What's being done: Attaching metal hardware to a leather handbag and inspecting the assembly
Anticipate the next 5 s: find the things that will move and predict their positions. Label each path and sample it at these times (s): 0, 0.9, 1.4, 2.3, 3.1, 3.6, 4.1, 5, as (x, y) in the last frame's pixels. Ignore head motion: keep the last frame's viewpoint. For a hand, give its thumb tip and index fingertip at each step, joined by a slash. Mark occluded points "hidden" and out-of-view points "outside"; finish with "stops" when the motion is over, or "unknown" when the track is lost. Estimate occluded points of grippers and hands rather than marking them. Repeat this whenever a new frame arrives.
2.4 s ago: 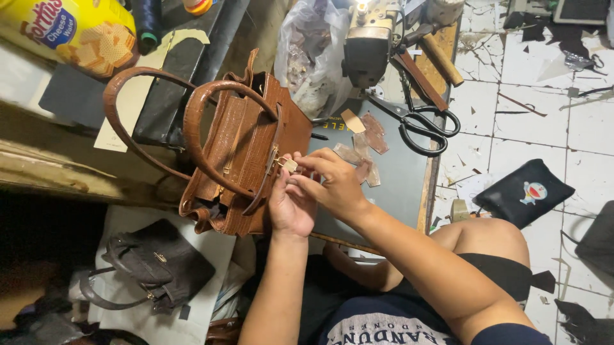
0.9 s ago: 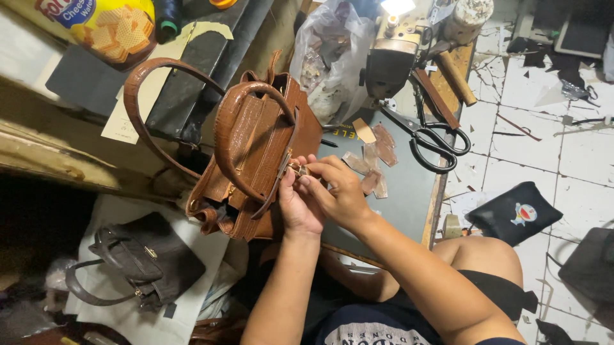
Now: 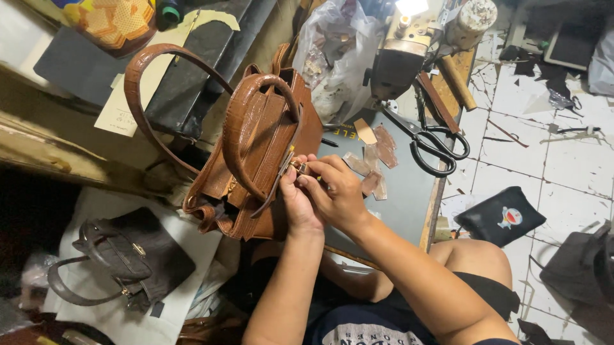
small gold padlock: (301, 168) (307, 172) (311, 175) stops
left hand: (291, 167)/(298, 162) (291, 174)/(302, 156) (286, 172)/(307, 160) (291, 175)/(310, 168) (286, 172)/(307, 165) (296, 169)/(308, 165) (301, 171)/(311, 166) (307, 177)/(303, 167)
right hand: (301, 176)/(303, 168) (333, 179)/(327, 172) (335, 181)/(332, 180) (332, 182)/(330, 185) (329, 182)/(328, 178) (326, 183)/(324, 177) (323, 179)/(328, 171) (330, 184)/(326, 183)

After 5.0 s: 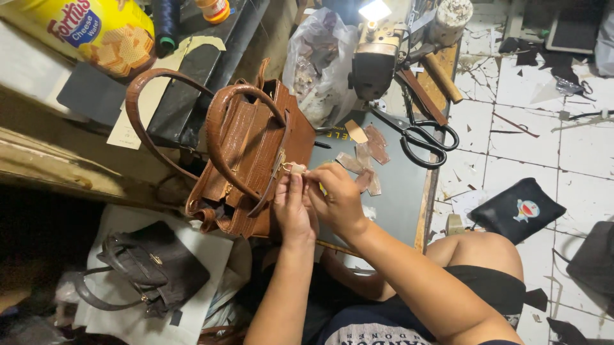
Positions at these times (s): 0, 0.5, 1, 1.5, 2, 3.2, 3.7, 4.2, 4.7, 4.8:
small gold padlock: (296, 169) (297, 171) (293, 171) (294, 172) (290, 169) (288, 171) (287, 170) stops
left hand: (294, 176)/(291, 167) (293, 175)/(294, 163) (289, 175)/(293, 162) (280, 177)/(290, 163) (281, 173)/(290, 163) (280, 179)/(288, 163) (283, 191)/(289, 168) (262, 278)/(268, 272) (237, 305)/(244, 299) (238, 298)/(245, 292)
right hand: (309, 178)/(304, 176) (310, 176)/(304, 169) (319, 177)/(312, 172) (300, 174)/(296, 167) (300, 174)/(298, 165) (291, 183)/(296, 171) (292, 181)/(297, 168) (377, 189)/(368, 183) (383, 196)/(379, 189) (379, 199)/(375, 192)

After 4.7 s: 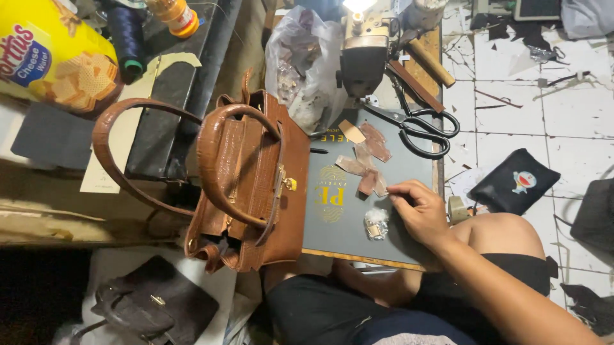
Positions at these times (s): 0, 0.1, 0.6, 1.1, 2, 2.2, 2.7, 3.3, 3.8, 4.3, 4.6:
brown leather handbag: (249, 182) (249, 182) (249, 182) (249, 182) (249, 189) (255, 192) (254, 192) (256, 193) (256, 190) (255, 186) (254, 184)
left hand: (252, 329)/(258, 321) (251, 322)/(257, 313) (251, 284)/(257, 276) (283, 280)/(279, 281) (260, 241)/(182, 244) (258, 247)/(182, 247) (242, 250)/(168, 228) (217, 257)/(149, 245) (262, 235)/(240, 184) (262, 224)/(247, 185) (260, 222)/(246, 183)
right hand: (391, 198)/(386, 191) (387, 201)/(382, 195) (372, 200)/(371, 196) (372, 201)/(374, 197) (386, 205)/(388, 201) (386, 204)/(388, 200) (385, 203)/(388, 199) (383, 204)/(385, 200) (381, 205)/(383, 201) stops

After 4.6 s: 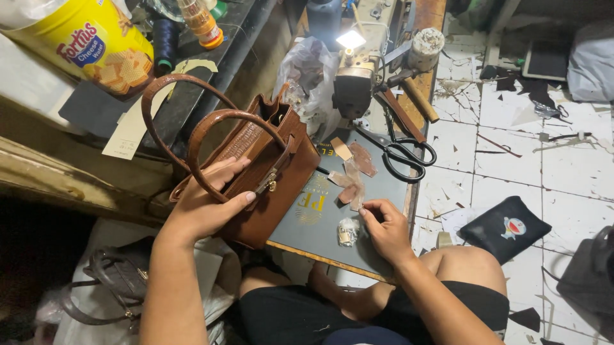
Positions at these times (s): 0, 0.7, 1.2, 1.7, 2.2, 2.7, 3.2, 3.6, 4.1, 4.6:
left hand: (249, 200)/(244, 166) (221, 187)/(213, 157) (266, 177)/(241, 134) (261, 170)/(253, 143) (263, 170)/(252, 139) (234, 145)/(221, 124) (173, 202)/(165, 190) (170, 224)/(165, 219) (174, 230)/(168, 225) (258, 237)/(245, 224)
right hand: (360, 212)/(361, 208) (362, 213)/(364, 208) (363, 210)/(366, 206) (362, 211)/(365, 206) (363, 210)/(366, 206) (365, 208)/(368, 193) (364, 210)/(367, 198) (359, 211)/(361, 202) stops

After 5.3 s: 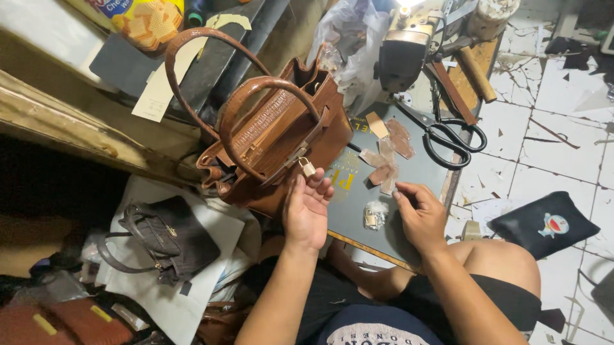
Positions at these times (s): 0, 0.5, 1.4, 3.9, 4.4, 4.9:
left hand: (296, 176)/(304, 181) (299, 173)/(305, 177) (311, 178)/(312, 167) unknown

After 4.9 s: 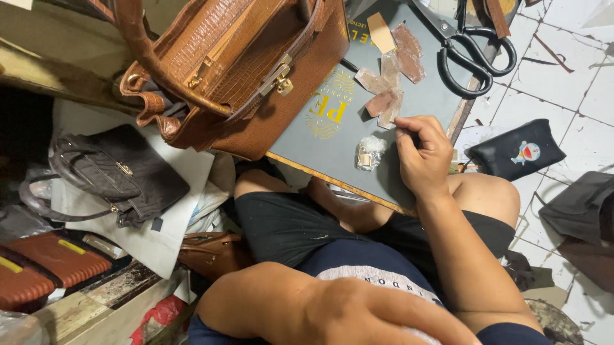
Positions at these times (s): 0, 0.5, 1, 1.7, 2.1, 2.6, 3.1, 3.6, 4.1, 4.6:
plastic-wrapped metal hardware: (369, 153) (369, 153) (369, 153) (369, 153) (369, 153) (369, 153) (369, 153) (369, 153) (365, 151) (378, 123)
left hand: outside (361, 203)/(347, 199) (340, 169)/(336, 175) (342, 168)/(337, 163) (343, 171)/(335, 169) (339, 170)/(337, 169) (244, 169)/(209, 156) (197, 21)/outside (185, 2)/outside (369, 153)/(343, 107)
right hand: (400, 132)/(396, 123) (395, 135)/(394, 128) (393, 133)/(393, 128) (389, 133)/(390, 127) (390, 130)/(391, 118) (391, 130)/(392, 118) (388, 133)/(389, 127) (389, 136)/(386, 125) (377, 152)/(375, 144) (389, 125)/(393, 114)

